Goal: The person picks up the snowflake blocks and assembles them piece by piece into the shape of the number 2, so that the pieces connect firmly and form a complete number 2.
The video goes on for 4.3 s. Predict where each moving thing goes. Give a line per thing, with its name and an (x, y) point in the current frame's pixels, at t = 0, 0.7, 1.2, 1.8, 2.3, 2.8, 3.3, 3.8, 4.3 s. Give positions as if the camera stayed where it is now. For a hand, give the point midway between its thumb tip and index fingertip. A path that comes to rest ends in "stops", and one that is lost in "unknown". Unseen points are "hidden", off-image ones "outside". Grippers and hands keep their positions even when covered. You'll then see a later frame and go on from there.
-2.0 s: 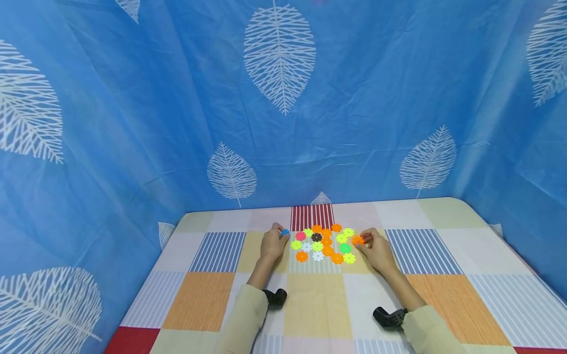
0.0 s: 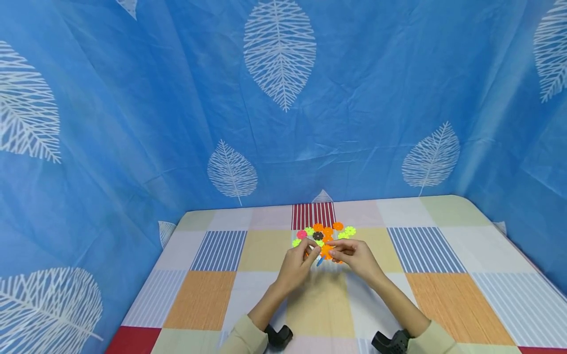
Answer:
blue snowflake block: (320, 261) (315, 266) (314, 268) (314, 272) stops
orange snowflake block: (327, 252) (318, 258) (320, 260) (321, 265) stops
orange snowflake block: hidden (339, 256) (330, 253) (327, 261) (323, 256) (327, 257) stops
yellow snowflake block: (350, 257) (350, 257) (350, 257) (350, 257) (350, 257) (353, 256) (340, 252) (337, 254) (337, 255)
left hand: (323, 250) (318, 257) (320, 258) (322, 262) stops
right hand: (331, 249) (341, 257) (334, 255) (333, 264) (346, 251) (355, 257) (344, 251) (340, 253) (338, 254)

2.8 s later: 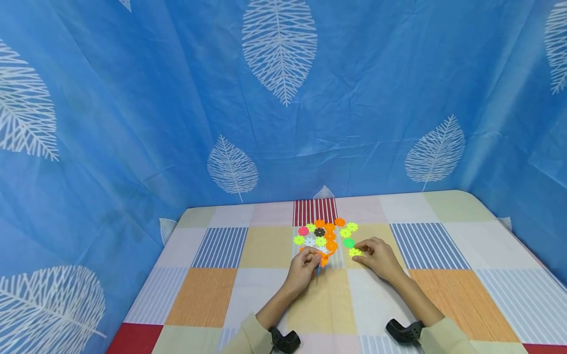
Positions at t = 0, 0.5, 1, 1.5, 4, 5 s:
blue snowflake block: (317, 270) (317, 271) (317, 271) (317, 271) (327, 268) (338, 254)
orange snowflake block: (323, 261) (323, 261) (322, 262) (323, 262) (290, 240) (309, 257)
orange snowflake block: (329, 255) (328, 255) (328, 256) (328, 258) (289, 232) (317, 253)
yellow snowflake block: (355, 253) (341, 249) (339, 251) (338, 253) (289, 222) (326, 250)
left hand: (323, 258) (324, 257) (324, 257) (324, 259) (292, 237) (313, 252)
right hand: (357, 254) (346, 248) (342, 250) (340, 251) (327, 267) (341, 258)

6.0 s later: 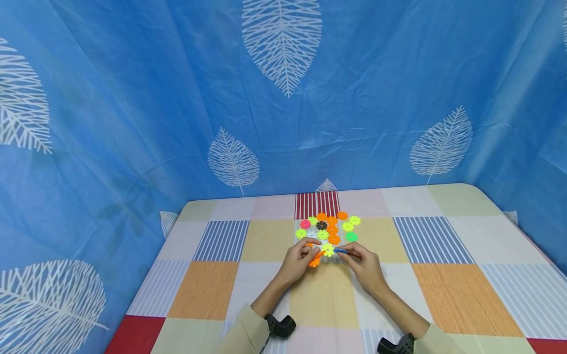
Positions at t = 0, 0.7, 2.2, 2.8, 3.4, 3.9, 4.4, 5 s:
blue snowflake block: (340, 251) (339, 253) (329, 248) (330, 251) (329, 251) (329, 254) (328, 251) (320, 256)
orange snowflake block: (315, 262) (315, 269) (310, 269) (311, 271) (311, 272) (312, 273) (315, 275) (313, 284)
orange snowflake block: (320, 255) (320, 260) (314, 259) (315, 263) (314, 263) (315, 264) (317, 266) (314, 274)
yellow snowflake block: (328, 250) (328, 254) (320, 252) (321, 255) (321, 255) (322, 257) (321, 256) (315, 264)
green snowflake block: (351, 237) (351, 237) (351, 237) (349, 242) (341, 251) (339, 253) (336, 246) (326, 250)
right hand: (341, 254) (341, 257) (358, 231) (351, 242) (342, 249) (341, 251) (339, 247) (335, 243)

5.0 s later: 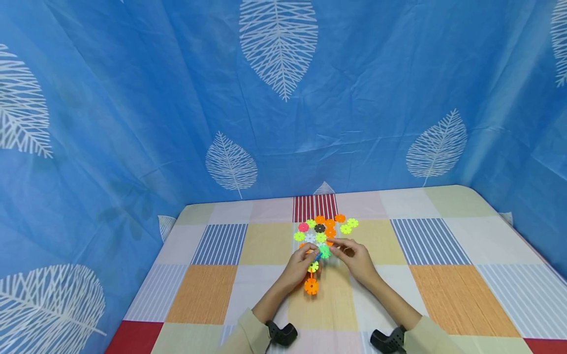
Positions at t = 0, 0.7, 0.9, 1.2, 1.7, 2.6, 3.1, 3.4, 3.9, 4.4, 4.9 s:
blue snowflake block: (318, 259) (316, 262) (315, 261) (315, 262) (316, 262) (296, 250) (302, 254) (303, 256) (305, 260) (304, 263) (303, 266)
orange snowflake block: (311, 286) (313, 290) (312, 290) (311, 290) (311, 292) (302, 277) (306, 283) (306, 285) stops
orange snowflake block: (312, 276) (312, 280) (311, 280) (311, 279) (311, 281) (298, 268) (302, 273) (302, 275) stops
yellow snowflake block: (314, 266) (312, 270) (311, 269) (311, 270) (312, 271) (296, 258) (301, 263) (301, 265) stops
green snowflake block: (324, 252) (322, 254) (321, 253) (321, 254) (322, 254) (300, 241) (306, 246) (306, 248) (310, 252) stops
orange snowflake block: (330, 242) (334, 245) (333, 250) (332, 252) (332, 252) (306, 236) (312, 241) (313, 243) (317, 248) stops
dark brown snowflake block: (320, 228) (320, 228) (320, 228) (320, 228) (320, 228) (320, 228) (318, 229) (322, 230) (329, 244) stops
left hand: (322, 254) (320, 256) (319, 256) (319, 256) (320, 257) (300, 242) (305, 245) (305, 247) (309, 250) stops
right hand: (333, 245) (338, 245) (337, 251) (336, 254) (336, 256) (326, 234) (322, 230) (327, 231) (331, 242) (330, 247) (328, 246)

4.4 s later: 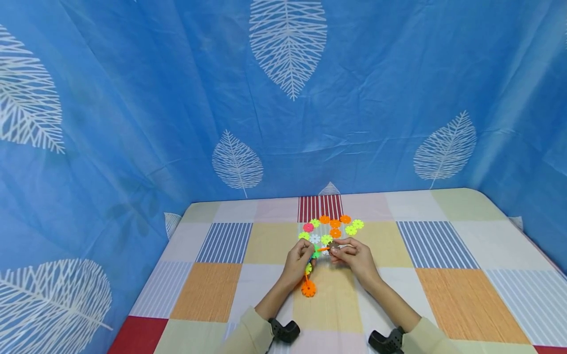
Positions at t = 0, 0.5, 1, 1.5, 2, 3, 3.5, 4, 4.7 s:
orange snowflake block: (308, 289) (309, 288) (318, 296) (311, 290) (308, 291) (318, 296) (317, 298) (319, 293) (323, 293)
orange snowflake block: (307, 279) (308, 278) (311, 289) (304, 283) (303, 284) (312, 289) (311, 292) (312, 287) (315, 288)
yellow snowflake block: (308, 268) (308, 267) (307, 279) (299, 275) (297, 275) (306, 280) stops
green snowflake block: (316, 254) (316, 253) (310, 261) (302, 256) (302, 257) (308, 261) stops
orange snowflake block: (324, 250) (323, 248) (315, 253) (309, 250) (308, 250) (312, 252) (313, 252) (309, 249) (307, 252)
dark brown snowflake block: (333, 247) (332, 246) (322, 247) (314, 241) (314, 242) (319, 245) (321, 247) (316, 242) (311, 245)
pink snowflake block: (308, 227) (308, 227) (308, 227) (308, 227) (313, 225) (330, 243) (331, 248) (325, 241) (318, 242)
right hand: (336, 247) (334, 246) (327, 248) (315, 220) (316, 226) (335, 247) (333, 252) (330, 245) (334, 238)

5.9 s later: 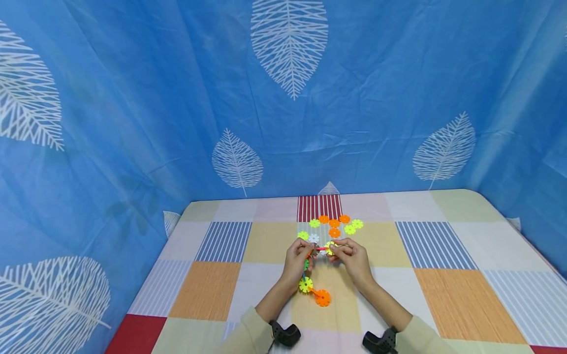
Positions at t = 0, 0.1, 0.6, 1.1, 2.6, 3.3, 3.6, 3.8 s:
blue snowflake block: hidden hidden (285, 258) (287, 260) (308, 264) (306, 271) stops
orange snowflake block: (322, 298) (323, 298) (306, 276) (308, 277) (335, 263) (331, 276) stops
orange snowflake block: (315, 292) (315, 292) (297, 272) (299, 274) (326, 266) (322, 277) stops
yellow snowflake block: (306, 285) (306, 285) (288, 267) (291, 269) (316, 268) (311, 276) stops
green snowflake block: (307, 265) (307, 264) (284, 250) (287, 251) (301, 257) (302, 262) stops
orange snowflake block: hidden hidden (284, 239) (287, 242) (299, 246) (300, 252) stops
pink snowflake block: (322, 249) (322, 248) (297, 230) (299, 231) (304, 231) (308, 238) stops
yellow snowflake block: (330, 248) (331, 247) (305, 226) (307, 228) (309, 224) (315, 233) stops
orange snowflake block: (345, 219) (345, 219) (345, 219) (349, 218) (370, 232) stops
yellow snowflake block: (350, 229) (350, 229) (350, 229) (357, 229) (382, 237) stops
left hand: (316, 247) (315, 247) (289, 232) (292, 234) (302, 230) (310, 231) stops
right hand: (333, 245) (332, 243) (314, 226) (317, 226) (339, 263) (336, 270) (348, 250) (352, 253)

